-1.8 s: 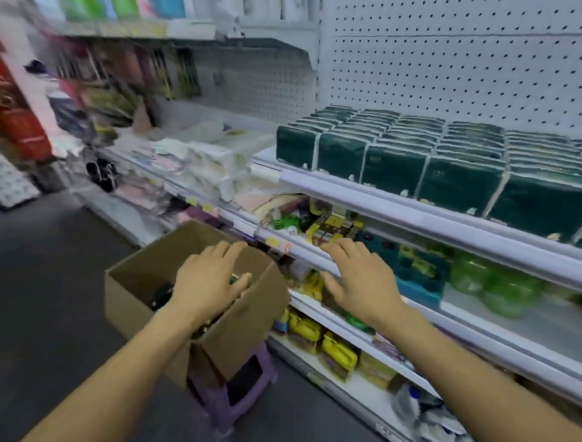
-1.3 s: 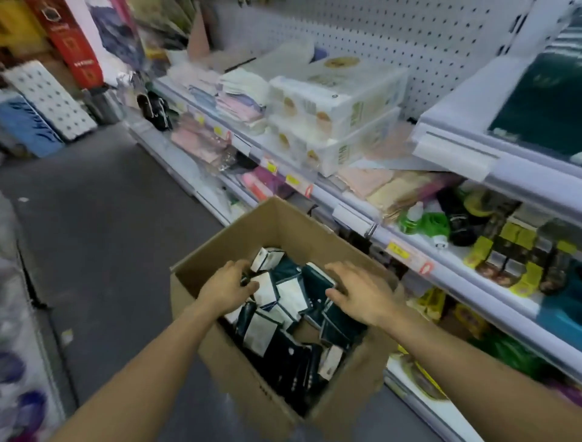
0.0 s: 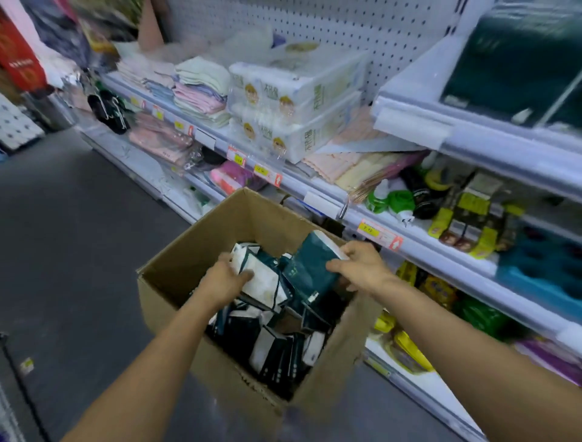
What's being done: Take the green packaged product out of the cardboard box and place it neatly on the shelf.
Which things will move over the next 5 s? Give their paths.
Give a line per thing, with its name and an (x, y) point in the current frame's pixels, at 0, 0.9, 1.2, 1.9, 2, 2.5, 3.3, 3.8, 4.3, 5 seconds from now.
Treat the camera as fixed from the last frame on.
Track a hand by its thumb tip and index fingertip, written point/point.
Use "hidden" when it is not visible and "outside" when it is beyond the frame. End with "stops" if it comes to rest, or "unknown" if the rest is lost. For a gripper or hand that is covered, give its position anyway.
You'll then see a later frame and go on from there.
dark green tissue pack: (312, 266) hidden hidden hidden outside outside outside stops
dark green tissue pack: (259, 278) hidden hidden hidden hidden hidden hidden hidden hidden outside

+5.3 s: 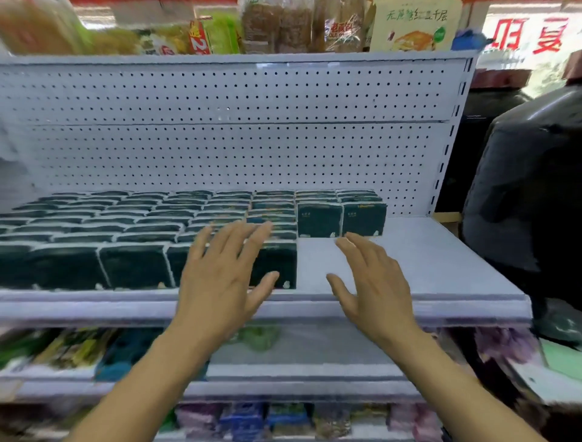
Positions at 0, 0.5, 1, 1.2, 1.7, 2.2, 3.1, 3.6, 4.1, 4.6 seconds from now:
dark green tissue pack: hidden hidden outside outside outside outside outside outside (342, 303) (349, 246)
dark green tissue pack: hidden hidden hidden hidden hidden hidden outside outside (255, 291) (259, 205)
left hand: (272, 271)/(261, 227) outside outside outside outside outside outside outside (252, 278)/(258, 273) (253, 198)/(220, 156)
right hand: (332, 276)/(340, 244) (88, 388)/(93, 339) outside outside outside outside outside outside (354, 291)/(358, 281) (359, 253)/(370, 252)

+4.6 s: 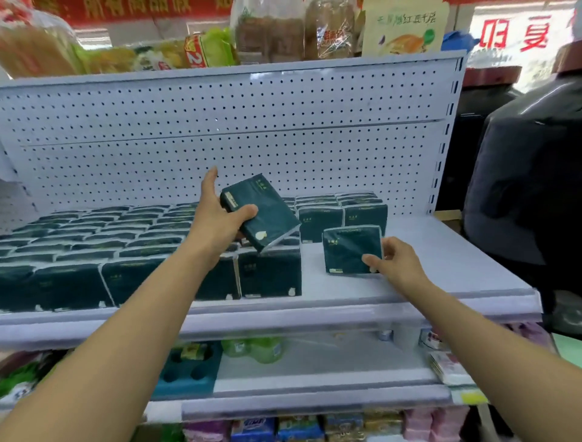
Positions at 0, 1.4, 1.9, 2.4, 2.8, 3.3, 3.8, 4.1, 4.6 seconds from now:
dark green tissue pack: (352, 250) (323, 228) stops
dark green tissue pack: (260, 212) (394, 227) (369, 228) stops
left hand: (254, 206)/(218, 167) (334, 206)/(323, 185) (321, 230)/(313, 213) (334, 219)/(323, 190) (325, 281)/(304, 247) outside/(50, 432) outside outside outside
right hand: (362, 256)/(373, 255) (403, 226)/(408, 214) (377, 225)/(379, 205) (371, 221)/(380, 196) (367, 280)/(368, 252) (156, 440)/(161, 380) outside outside outside

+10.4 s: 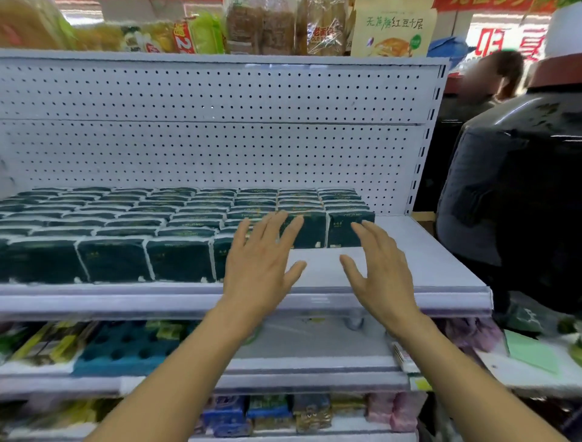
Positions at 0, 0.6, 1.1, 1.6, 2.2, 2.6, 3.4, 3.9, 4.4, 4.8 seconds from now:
dark green tissue pack: hidden hidden outside outside outside outside outside (308, 314) (326, 258) (304, 239)
dark green tissue pack: outside outside outside outside outside outside outside (212, 345) (276, 297) (276, 286)
left hand: (304, 259)/(295, 215) outside outside outside outside outside outside (193, 338)/(182, 300) (267, 287)/(252, 272) (266, 274)/(250, 257)
right hand: (344, 255)/(354, 225) (4, 414)/(24, 359) outside outside outside outside outside (324, 323)/(331, 300) (336, 257)/(342, 239) (316, 235)/(320, 215)

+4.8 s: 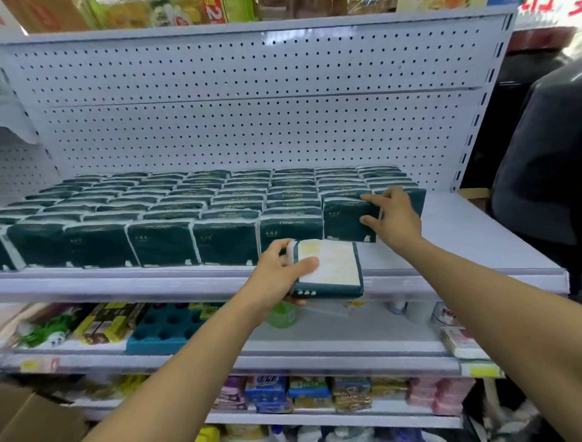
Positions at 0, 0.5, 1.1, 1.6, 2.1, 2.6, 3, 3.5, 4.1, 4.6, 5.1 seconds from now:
dark green tissue pack: (327, 269) (340, 252) (368, 222) (398, 222) (410, 218) (403, 217) (403, 215) (403, 215) hidden hidden hidden
left hand: (319, 256)/(298, 238) (323, 237)/(312, 217) (335, 206)/(344, 223) (410, 190)/(403, 183) (353, 219)/(344, 192) (352, 217)/(350, 186) (363, 250)/(349, 202) (138, 392)/(129, 347) outside outside outside
right hand: (362, 214)/(365, 193) (369, 238)/(365, 189) (408, 207)/(397, 210) (404, 219)/(405, 192) (423, 220)/(429, 220) (416, 214)/(434, 204) (410, 245)/(423, 213) (195, 368)/(207, 324) outside outside outside

